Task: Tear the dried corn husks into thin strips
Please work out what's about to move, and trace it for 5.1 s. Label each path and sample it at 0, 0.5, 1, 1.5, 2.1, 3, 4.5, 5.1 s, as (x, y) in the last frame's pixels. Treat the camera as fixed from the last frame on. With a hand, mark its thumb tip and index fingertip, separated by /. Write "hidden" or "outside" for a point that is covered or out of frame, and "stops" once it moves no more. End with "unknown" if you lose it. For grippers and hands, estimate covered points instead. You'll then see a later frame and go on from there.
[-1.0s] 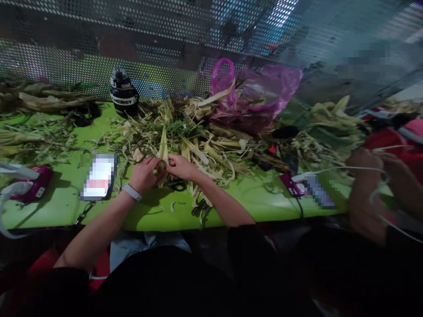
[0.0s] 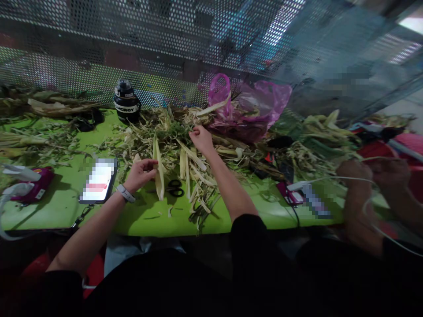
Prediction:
pale corn husk: (159, 167) (158, 167) (161, 174) (166, 170) (166, 166) (167, 169) (165, 176) (165, 177)
left hand: (158, 172)/(159, 164) (160, 173)/(156, 163) (158, 178)/(161, 179) (167, 179)/(154, 175) (162, 168)/(161, 173) (164, 171)/(162, 173) (164, 183)/(166, 182) (164, 183)/(162, 185)
right hand: (187, 131)/(189, 131) (165, 174)/(166, 176) (165, 175)/(171, 183) (170, 171)/(174, 180) (168, 168)/(173, 172) (167, 172)/(168, 170) (166, 182)/(165, 181) (167, 182)/(169, 184)

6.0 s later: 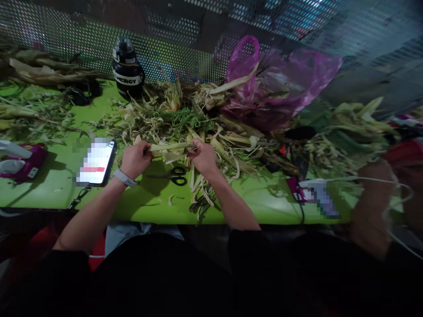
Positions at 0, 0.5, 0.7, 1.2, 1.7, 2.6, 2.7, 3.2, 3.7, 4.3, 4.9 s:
pale corn husk: (180, 151) (216, 134) (179, 157) (174, 156) (172, 170) (169, 167) (169, 167) (170, 167) (167, 164) (170, 160) (172, 150)
left hand: (148, 153)/(149, 151) (150, 144)/(145, 149) (149, 142)/(139, 137) (170, 165)/(163, 167) (171, 176)/(166, 177) (171, 174)/(164, 177) (170, 174)/(163, 178) (169, 175)/(163, 177) (167, 171)/(160, 173) (168, 167)/(160, 172) (149, 149)/(150, 158)
right hand: (189, 151)/(186, 147) (210, 134)/(210, 135) (175, 160)/(176, 159) (168, 161)/(169, 160) (169, 176)/(172, 178) (169, 177)/(167, 175) (170, 177)/(167, 175) (171, 177)/(167, 178) (169, 171)/(170, 173) (169, 167)/(166, 168) (185, 150)/(184, 152)

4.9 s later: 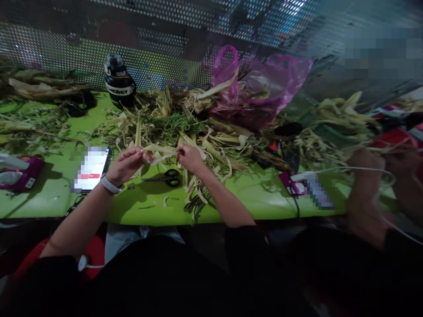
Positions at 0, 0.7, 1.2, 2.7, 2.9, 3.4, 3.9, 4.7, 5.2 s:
pale corn husk: (163, 153) (164, 154) (173, 147) stops
narrow pale corn husk piece: hidden hidden (137, 146) (162, 163) (161, 167) (162, 166) (161, 167) (163, 165) (163, 157)
left hand: (140, 153)/(141, 161) (161, 159)/(165, 162) (142, 150)/(135, 143) (161, 168)/(158, 169) (161, 171)/(158, 173) (161, 171)/(160, 175) (160, 170)/(162, 173) (160, 170)/(160, 175) (160, 170)/(157, 174)
right hand: (177, 153)/(177, 155) (160, 163)/(167, 161) (170, 153)/(175, 154) (161, 169)/(163, 171) (160, 174)/(166, 175) (160, 171)/(159, 172) (160, 172)/(156, 170) (161, 172)/(157, 173) (164, 166)/(165, 167)

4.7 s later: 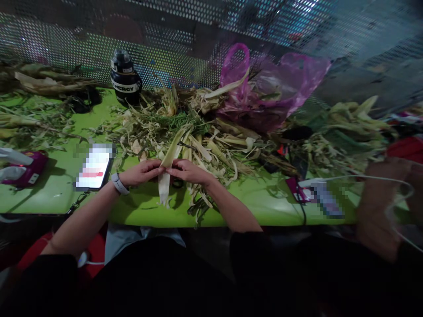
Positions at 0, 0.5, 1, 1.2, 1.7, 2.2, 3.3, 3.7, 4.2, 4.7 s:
pale corn husk: (180, 145) (180, 145) (180, 145) (180, 145) (180, 145) (180, 145) (180, 147) (182, 143) (183, 135) (180, 139)
narrow pale corn husk piece: (167, 166) (167, 157) (112, 141) (161, 153) (166, 165) (168, 162) (160, 128) (152, 127) (177, 134) hidden
left hand: (165, 171)/(164, 176) (165, 171)/(161, 175) (123, 141)/(124, 152) (162, 164)/(160, 166) (167, 169)/(163, 164) (169, 167)/(166, 163) (159, 155)/(162, 151) (156, 152)/(158, 150) (168, 165)/(172, 161) (167, 165)/(173, 160)
right hand: (165, 173)/(161, 173) (169, 166)/(169, 167) (199, 140)/(203, 146) (172, 161)/(177, 162) (166, 172)/(171, 174) (165, 160)/(173, 164) (169, 155)/(177, 161) (175, 150)/(182, 155) (175, 150)/(178, 153) (174, 150)/(178, 155)

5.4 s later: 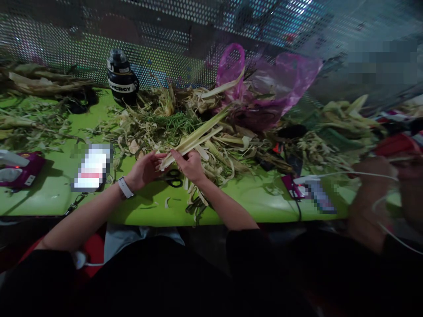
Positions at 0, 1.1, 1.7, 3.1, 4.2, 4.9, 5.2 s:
pale corn husk: (192, 141) (185, 144) (165, 157) (146, 150) (157, 146) stops
left hand: (159, 154)/(165, 157) (160, 155)/(161, 160) (156, 159)/(159, 161) (118, 129)/(117, 128) (160, 157)/(163, 157) (163, 161)/(162, 165) (165, 163)/(165, 167)
right hand: (172, 152)/(174, 161) (165, 163)/(162, 158) (167, 161)/(165, 153) (169, 164)/(168, 171) (156, 163)/(158, 168) (163, 161)/(162, 167) (165, 153)/(167, 162)

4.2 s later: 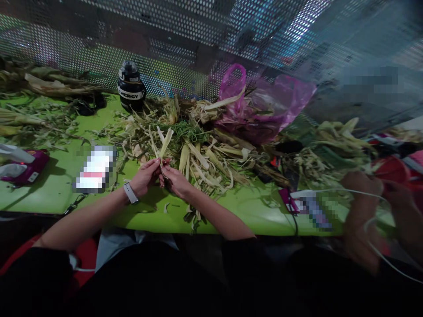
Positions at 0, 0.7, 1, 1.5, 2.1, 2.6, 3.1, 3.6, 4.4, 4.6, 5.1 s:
pale corn husk: (162, 151) (161, 153) (162, 154) (174, 158) (183, 149) (184, 148) (149, 133) (137, 129) (137, 132) (137, 132) (140, 135)
thin green plant strand: hidden hidden hidden hidden hidden hidden hidden hidden (169, 121) (177, 104) (213, 99)
left hand: (163, 162)/(166, 162) (166, 166)/(165, 169) (168, 168)/(168, 172) (171, 176)/(172, 182) (171, 172)/(168, 179) (171, 172)/(168, 180) (147, 149)/(149, 151) (135, 140)/(138, 143) (137, 142)/(139, 144) (138, 144)/(140, 144) (140, 146)/(143, 146)
right hand: (159, 168)/(160, 172) (166, 166)/(164, 172) (169, 158)/(169, 167) (174, 169)/(170, 167) (167, 167)/(170, 170) (169, 166)/(170, 170) (175, 128)/(175, 131) (165, 118)/(166, 120) (165, 121)/(166, 121) (174, 93)/(175, 96) (252, 16)/(227, 40)

